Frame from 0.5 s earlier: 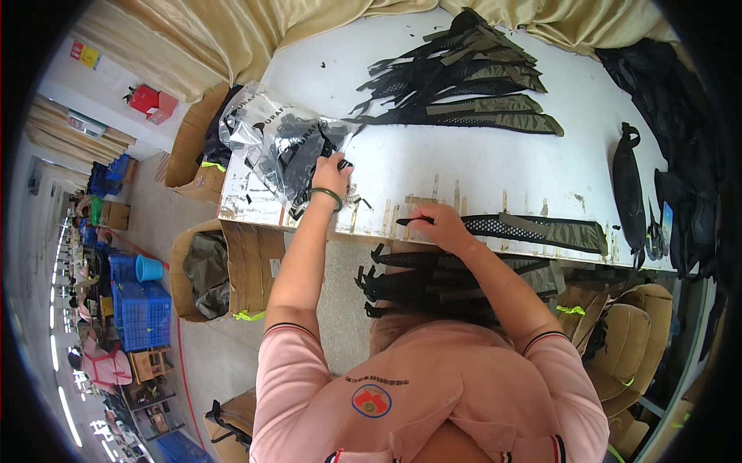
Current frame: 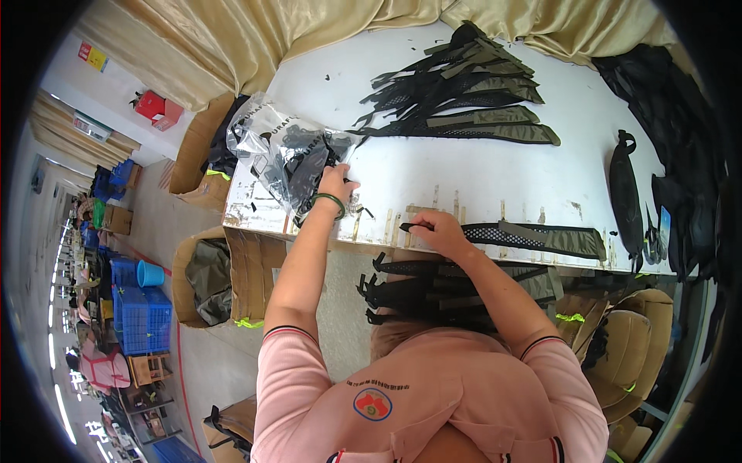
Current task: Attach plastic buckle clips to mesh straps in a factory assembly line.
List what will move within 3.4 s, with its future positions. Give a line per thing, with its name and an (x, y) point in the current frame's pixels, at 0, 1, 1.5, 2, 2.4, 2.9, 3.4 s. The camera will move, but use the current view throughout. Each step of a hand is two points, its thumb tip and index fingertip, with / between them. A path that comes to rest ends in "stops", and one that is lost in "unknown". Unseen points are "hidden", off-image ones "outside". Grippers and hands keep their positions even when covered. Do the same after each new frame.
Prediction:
olive and black mesh strap: (512, 235) (528, 246) (530, 246) (530, 247) (532, 245) (524, 239) (524, 238)
black plastic buckle clip: (345, 179) (417, 222) (420, 226) (426, 226) (422, 226) (433, 235) (441, 237)
left hand: (356, 185)/(349, 172) (418, 232)/(416, 221) (416, 236)/(416, 224) (414, 237)/(418, 228) (413, 228)/(415, 227) (425, 230)/(422, 232) (432, 245)/(431, 239)
right hand: (415, 231)/(416, 228) (431, 227)/(426, 232) (428, 234)/(426, 237) (434, 232)/(431, 232) (432, 244)/(431, 242) (434, 251)/(443, 239) (439, 250)/(452, 240)

